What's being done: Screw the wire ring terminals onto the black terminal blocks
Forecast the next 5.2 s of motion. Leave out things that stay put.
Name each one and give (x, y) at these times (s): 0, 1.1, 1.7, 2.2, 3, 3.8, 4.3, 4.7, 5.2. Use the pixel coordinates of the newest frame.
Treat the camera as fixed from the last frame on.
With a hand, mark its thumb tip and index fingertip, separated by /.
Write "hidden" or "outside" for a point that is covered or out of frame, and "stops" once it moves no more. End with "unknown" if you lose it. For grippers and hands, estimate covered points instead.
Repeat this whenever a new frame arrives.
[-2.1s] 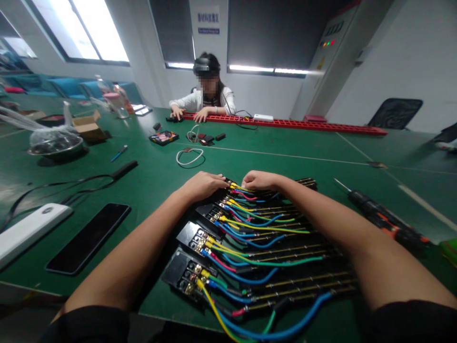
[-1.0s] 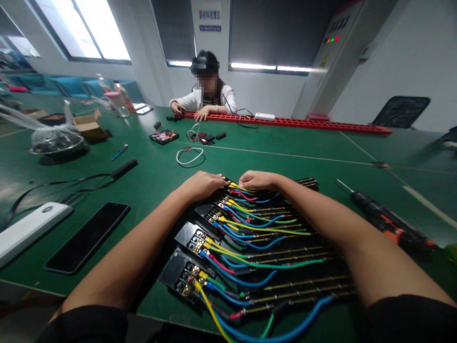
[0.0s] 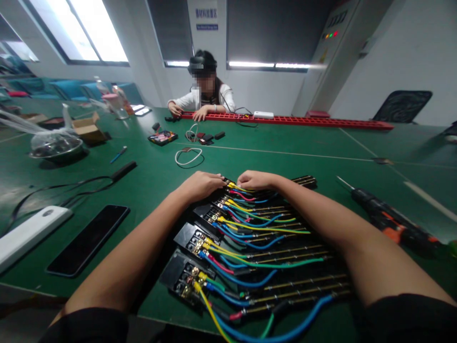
right hand: (242, 188)/(243, 191) (236, 187)/(241, 189) (237, 187)/(228, 182) (233, 186)/(229, 185) (235, 187)/(228, 184) (244, 184)/(242, 185) (245, 188)/(246, 191) stops

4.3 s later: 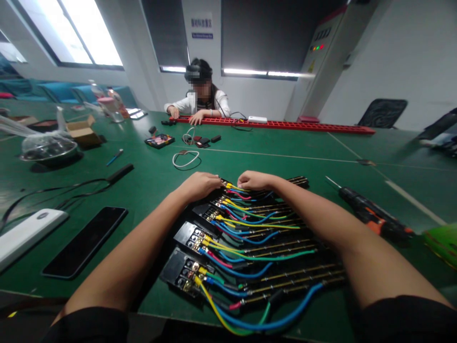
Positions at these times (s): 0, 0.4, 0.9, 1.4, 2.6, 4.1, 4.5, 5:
left hand: (219, 186)/(223, 187) (219, 186)/(224, 186) (220, 186)/(224, 187) (219, 186)/(225, 187) (217, 184)/(223, 186) (211, 183)/(223, 186) (214, 185)/(224, 184) (201, 173)/(205, 174)
right hand: (241, 188)/(243, 191) (239, 188)/(243, 190) (240, 188)/(244, 190) (240, 188)/(245, 190) (240, 188)/(245, 190) (245, 182)/(245, 182) (250, 195)/(252, 194) (252, 203)/(255, 202)

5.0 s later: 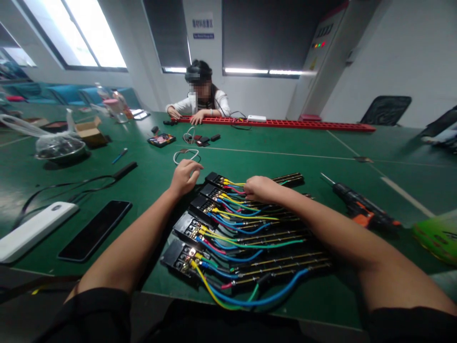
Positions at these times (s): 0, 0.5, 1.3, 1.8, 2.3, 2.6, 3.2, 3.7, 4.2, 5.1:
small brass screw: hidden hidden hidden hidden hidden (181, 193) (180, 191) (179, 189) (181, 180) (181, 184)
left hand: (199, 170)/(203, 170) (193, 179)/(185, 174) (188, 181)/(185, 179) (184, 184)/(181, 184) (183, 194)/(175, 194) (183, 196)/(177, 195) (181, 192)/(173, 193) (179, 193)/(177, 190) (184, 181)/(182, 179) (179, 186)/(181, 184)

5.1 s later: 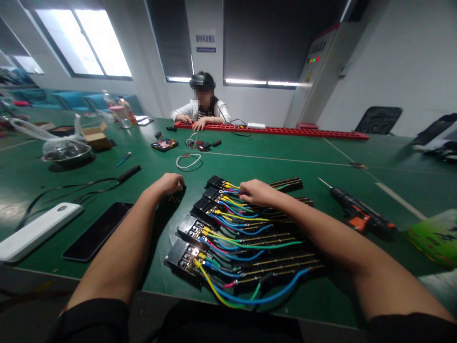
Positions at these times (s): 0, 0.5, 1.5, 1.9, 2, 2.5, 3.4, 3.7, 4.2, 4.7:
small brass screw: (184, 187) (186, 186) (206, 177) (212, 177) (214, 178) (219, 184) hidden hidden hidden hidden
left hand: (181, 189)/(184, 187) (186, 189)/(185, 188) (205, 177)/(207, 176) (210, 178)/(213, 178) (211, 179)/(215, 179) (218, 184)/(219, 184) (221, 185)/(223, 186) (217, 184)/(220, 182) (214, 187)/(217, 187) (212, 186)/(220, 188)
right hand: (241, 197)/(244, 196) (240, 196)/(242, 195) (239, 194)/(238, 193) (234, 190)/(238, 192) (235, 190)/(237, 191) stops

